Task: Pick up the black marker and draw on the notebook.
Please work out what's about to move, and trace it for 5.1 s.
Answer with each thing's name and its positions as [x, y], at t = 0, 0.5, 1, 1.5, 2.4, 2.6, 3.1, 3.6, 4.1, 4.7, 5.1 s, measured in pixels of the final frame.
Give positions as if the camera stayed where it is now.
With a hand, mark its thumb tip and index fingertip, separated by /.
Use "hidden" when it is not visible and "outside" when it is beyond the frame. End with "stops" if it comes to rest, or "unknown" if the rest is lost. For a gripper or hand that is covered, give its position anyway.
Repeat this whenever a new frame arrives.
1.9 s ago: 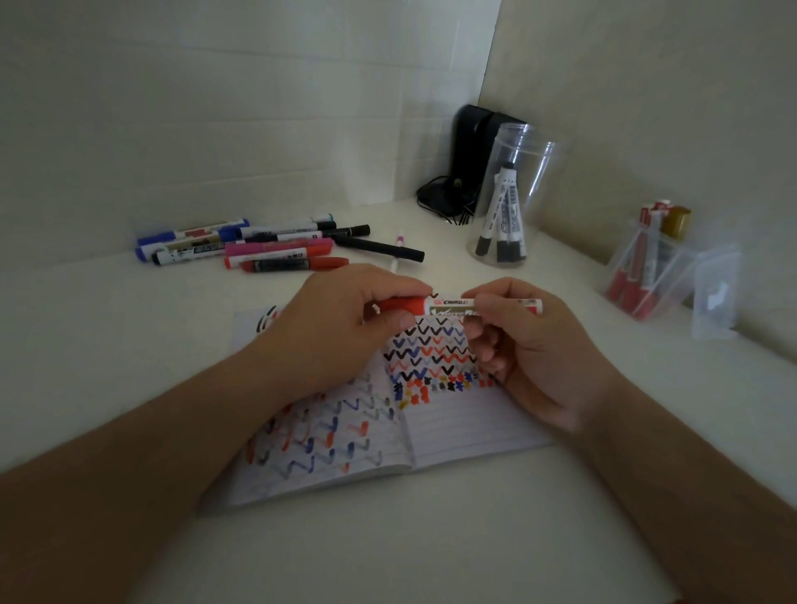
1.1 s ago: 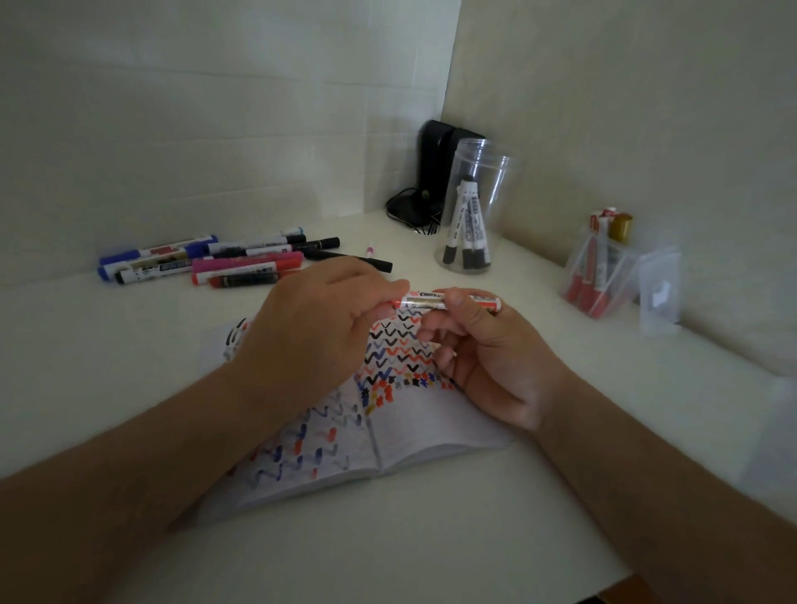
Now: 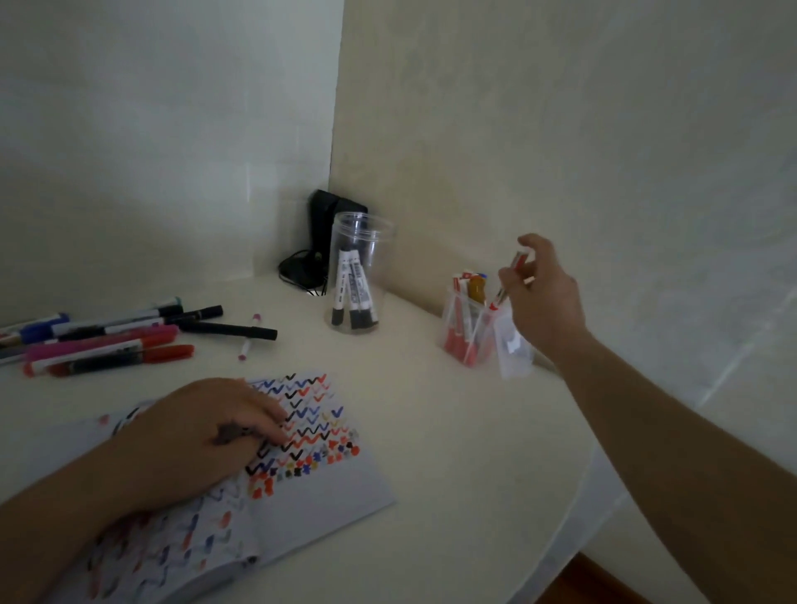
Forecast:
white marker with orange cap: [501, 299] [494, 310] [487, 319] stops
all-black marker: [228, 330] [228, 330] [225, 329] [210, 339] [346, 336] [345, 401] [329, 424] [330, 423] [332, 423] [332, 403] [312, 398]
left hand: [262, 437]/[297, 434] [242, 440]/[265, 433] [229, 425]/[247, 419] [223, 353]/[243, 358] [239, 439]/[255, 426] [246, 457]/[270, 452] [240, 465]/[271, 457] [242, 462]/[272, 455] [242, 462]/[271, 457] [233, 420]/[265, 384] [257, 427]/[268, 408]
right hand: [507, 269]/[518, 244] [476, 280]/[479, 255] [240, 330]/[252, 316] [231, 395]/[238, 393] [324, 338]/[315, 340] [291, 445]/[314, 427] [274, 453]/[308, 452] [286, 449]/[316, 451] [285, 448]/[318, 446] [280, 423]/[310, 412] [328, 394]/[311, 392]

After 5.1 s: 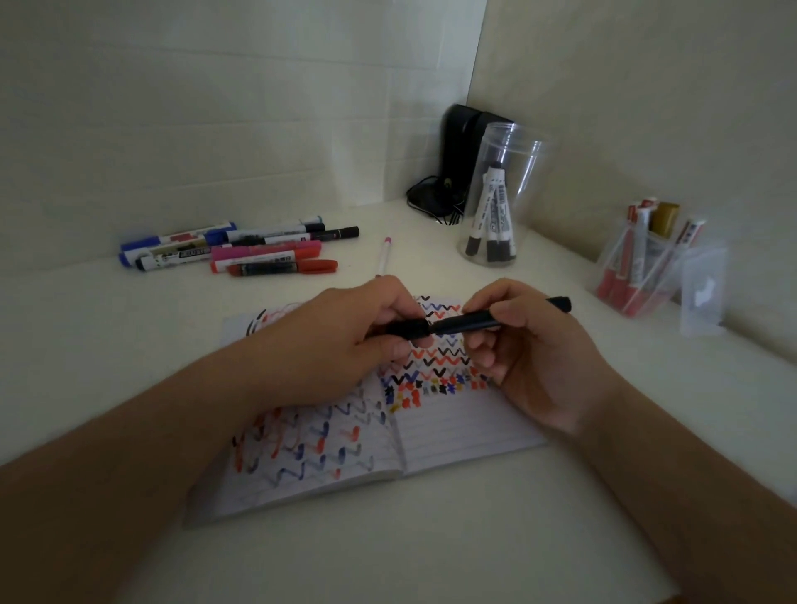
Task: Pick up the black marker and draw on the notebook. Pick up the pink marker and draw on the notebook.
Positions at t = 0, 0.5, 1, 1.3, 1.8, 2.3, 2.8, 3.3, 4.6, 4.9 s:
all-black marker: [473, 320] [525, 304] outside outside hidden hidden hidden hidden hidden hidden
thin white marker with pink band: [384, 257] [384, 257] [384, 257] [384, 257] [384, 257] [384, 257] [384, 257] [384, 267] [466, 301] [511, 274]
left hand: [412, 343]/[426, 325] [421, 290]/[465, 290] outside outside outside outside [390, 292]/[390, 290] [389, 312]/[403, 308] [433, 308]/[447, 310] [416, 369]/[416, 340]
right hand: [488, 319]/[471, 315] [541, 310]/[529, 295] outside outside outside outside [442, 301]/[433, 289] [378, 267]/[375, 269] [435, 289]/[434, 279] [489, 262]/[480, 274]

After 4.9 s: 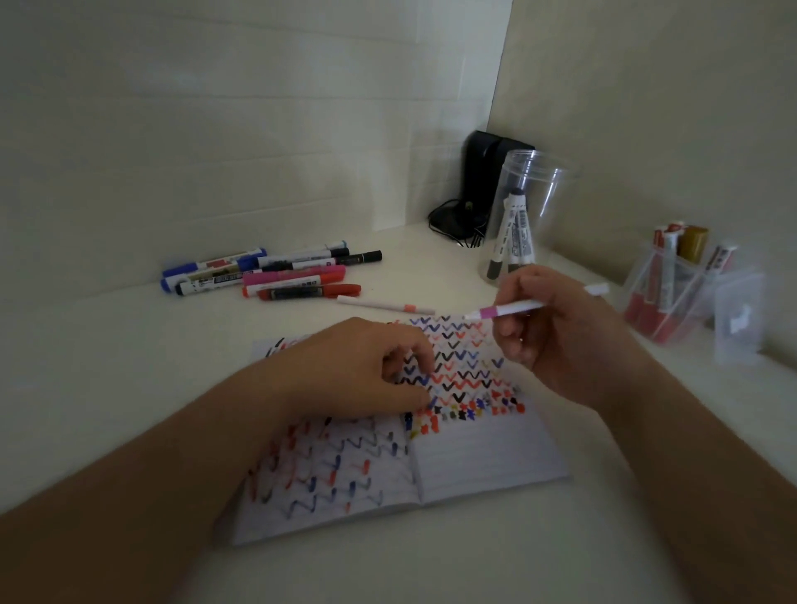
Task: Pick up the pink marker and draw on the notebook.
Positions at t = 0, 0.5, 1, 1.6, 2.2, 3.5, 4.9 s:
thin white marker with pink band: [533, 303] [518, 378] [510, 386] [513, 383] [519, 368] [501, 333] outside
left hand: [438, 396]/[437, 366] [447, 408]/[438, 392] [446, 408]/[438, 390] [447, 407]/[441, 388] [445, 396]/[446, 374] [451, 332]/[463, 319] outside
right hand: [510, 290]/[501, 303] [460, 404]/[499, 403] [455, 406]/[489, 408] [458, 407]/[493, 405] [461, 391]/[494, 391] [493, 329]/[507, 341] outside

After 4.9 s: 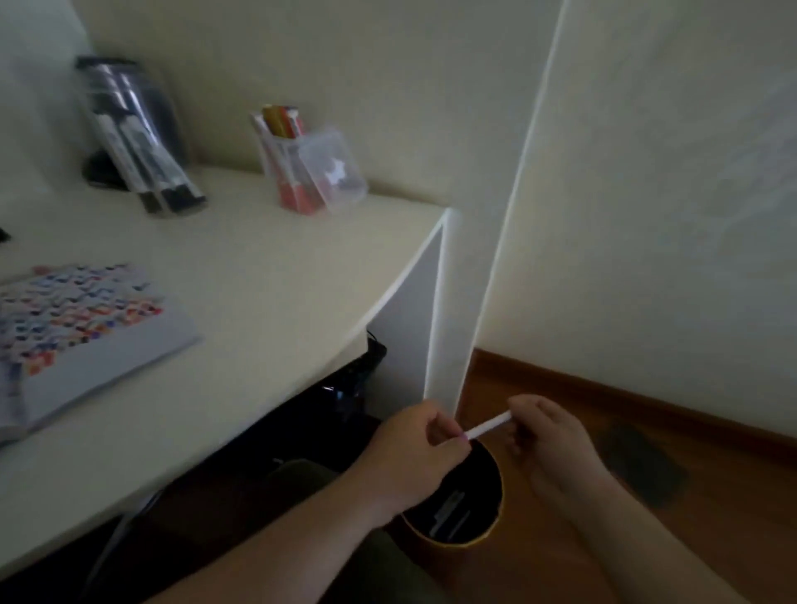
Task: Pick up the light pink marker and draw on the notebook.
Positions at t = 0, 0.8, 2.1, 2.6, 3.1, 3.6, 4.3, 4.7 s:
thin white marker with light pink band: hidden hidden outside outside outside outside [59, 286] [58, 294]
left hand: [471, 441]/[463, 442] [445, 446]/[455, 432] outside outside outside [20, 334]/[12, 312] [55, 338]/[38, 317] [56, 337]/[39, 315]
right hand: [508, 408]/[502, 413] [484, 472]/[473, 465] [0, 226]/[5, 248] outside/[8, 254] outside/[14, 258] [19, 191]/[23, 200] [65, 325]/[101, 314] [64, 333]/[101, 317]

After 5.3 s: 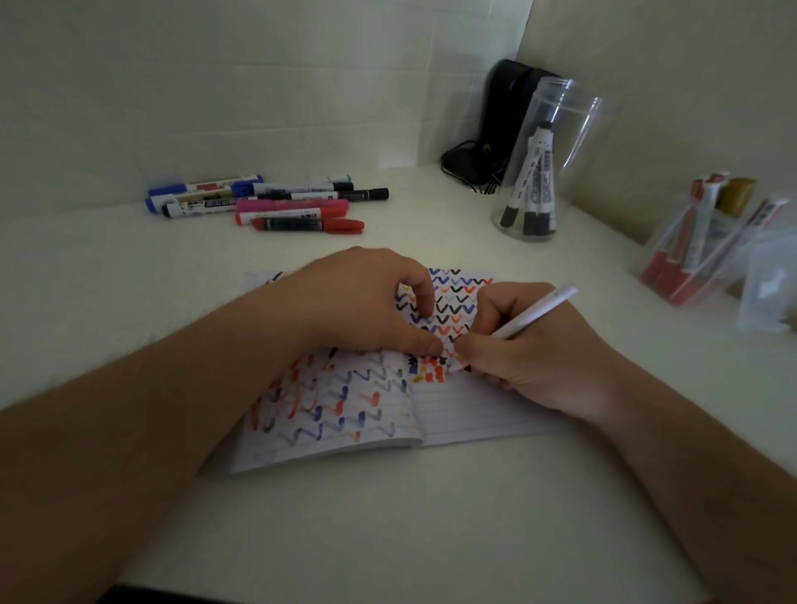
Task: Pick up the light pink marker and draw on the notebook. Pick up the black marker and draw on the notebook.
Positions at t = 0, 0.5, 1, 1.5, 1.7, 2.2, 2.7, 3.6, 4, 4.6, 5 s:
thin white marker with light pink band: [514, 326] [531, 307] [520, 275] [521, 272] [521, 272] [514, 273] [505, 277] [514, 266] [594, 280] outside outside
left hand: [450, 346]/[433, 311] [451, 344]/[438, 307] [432, 267]/[442, 258] [436, 269]/[457, 265] [438, 273]/[459, 269] [440, 276]/[467, 269] [450, 278]/[474, 272] [446, 253]/[464, 256] [530, 276]/[536, 264] outside outside
right hand: [457, 344]/[497, 348] [463, 329]/[498, 332] [549, 279]/[522, 271] [555, 275]/[546, 270] [552, 275]/[545, 271] [545, 277]/[540, 271] [522, 284]/[527, 275] [510, 254]/[518, 270] [673, 287]/[677, 292] outside outside

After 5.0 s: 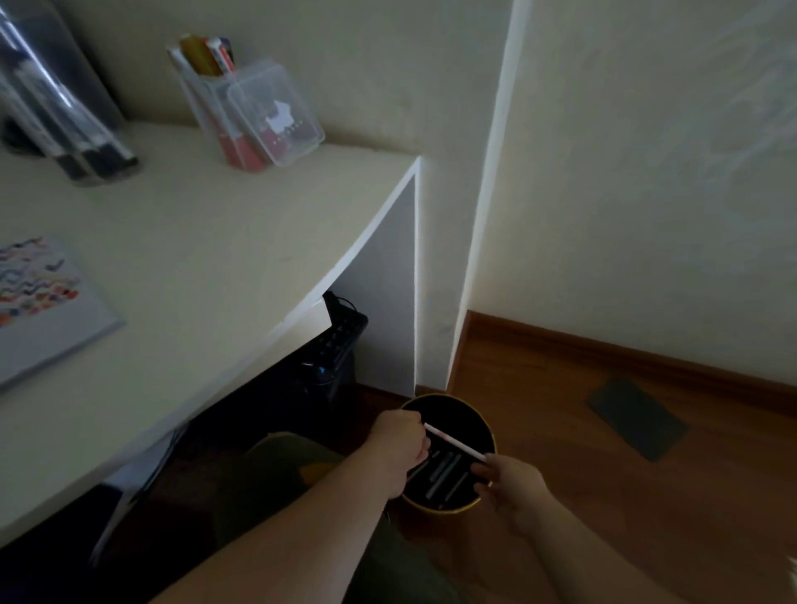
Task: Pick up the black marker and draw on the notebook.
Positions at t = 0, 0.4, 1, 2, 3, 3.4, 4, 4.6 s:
black marker with red cap: outside outside outside outside [23, 168] [59, 251] [98, 260] [98, 269]
left hand: [420, 426]/[428, 420] [317, 211]/[331, 176] outside outside outside outside outside outside
right hand: [485, 464]/[484, 469] [409, 280]/[399, 272] outside outside outside outside outside outside

